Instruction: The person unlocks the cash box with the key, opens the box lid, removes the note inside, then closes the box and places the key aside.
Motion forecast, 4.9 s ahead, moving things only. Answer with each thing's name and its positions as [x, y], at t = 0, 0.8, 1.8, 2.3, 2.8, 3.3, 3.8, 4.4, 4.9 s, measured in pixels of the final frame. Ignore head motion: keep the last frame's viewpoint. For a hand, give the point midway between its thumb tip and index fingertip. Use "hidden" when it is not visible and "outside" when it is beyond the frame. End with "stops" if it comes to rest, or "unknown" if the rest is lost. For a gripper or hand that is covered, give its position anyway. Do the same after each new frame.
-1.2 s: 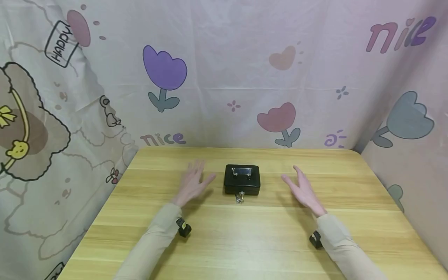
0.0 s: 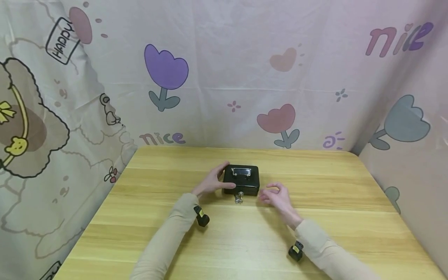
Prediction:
right hand: [260, 191] [240, 198] [240, 200] [248, 193] [253, 181] [254, 181] [254, 181] [255, 173] [257, 166]

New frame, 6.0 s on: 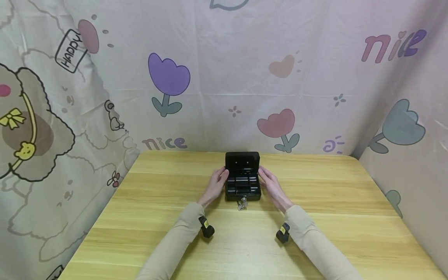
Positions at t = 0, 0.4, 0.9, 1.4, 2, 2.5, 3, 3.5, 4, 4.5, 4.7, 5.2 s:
black plastic coin tray: [243, 185] [243, 185] [243, 185] [243, 185] [243, 185] [243, 185] [242, 186] [242, 186] [251, 180] [273, 176] [279, 177] [281, 178]
left hand: [222, 170] [225, 174] [227, 181] [227, 186] stops
right hand: [256, 168] [255, 170] [253, 172] [245, 181] [238, 186] [237, 188] [238, 188] [239, 188] [251, 182] [275, 181] [281, 182] [282, 182]

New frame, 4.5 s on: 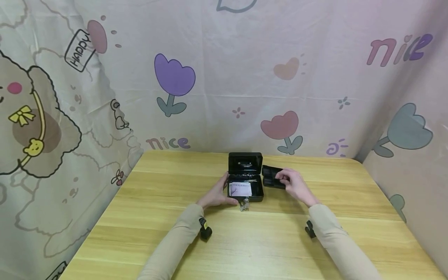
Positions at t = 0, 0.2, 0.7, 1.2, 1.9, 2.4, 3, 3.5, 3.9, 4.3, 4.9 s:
black plastic coin tray: [277, 177] [282, 179] [283, 180] stops
right hand: [278, 182] [284, 184] [284, 184] [284, 183] [267, 179] [255, 181] [244, 183] [239, 183] [236, 184] stops

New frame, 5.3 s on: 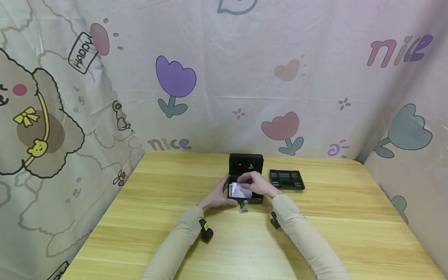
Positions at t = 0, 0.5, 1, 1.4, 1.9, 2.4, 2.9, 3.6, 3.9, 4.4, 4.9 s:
folded purple banknote: [242, 191] [242, 189] [242, 189] [242, 190] [242, 190] [242, 190] [242, 190] [242, 190] [242, 189] [250, 183] [280, 199]
right hand: [235, 185] [235, 185] [235, 184] [234, 184] [232, 184] [231, 185] [230, 187] [231, 183] [231, 182] [241, 177] [271, 193]

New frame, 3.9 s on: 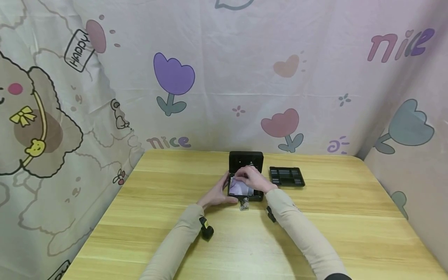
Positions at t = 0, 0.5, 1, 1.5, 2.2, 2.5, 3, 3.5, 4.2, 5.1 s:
folded purple banknote: [242, 187] [250, 181] [278, 196] [288, 204] [293, 204] [291, 203] [291, 204] [296, 206] stops
right hand: [230, 180] [241, 174] [271, 190] [282, 198] [284, 199] [284, 196] [286, 196] [286, 196] [282, 189] [264, 183]

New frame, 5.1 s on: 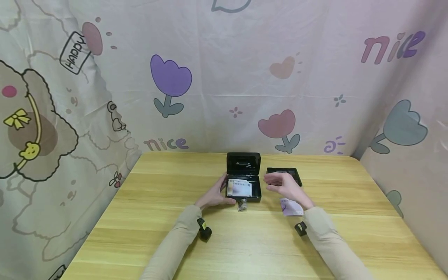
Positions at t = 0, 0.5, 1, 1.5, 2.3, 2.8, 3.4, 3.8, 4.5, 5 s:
folded pale blue banknote: [241, 188] [241, 188] [241, 188] [241, 188] [241, 188] [241, 188] [244, 188] [246, 185] [279, 190] [302, 197]
right hand: [262, 184] [246, 185] [238, 185] [235, 185] [235, 186] [235, 184] [235, 183] [237, 177] [266, 180] [294, 186]

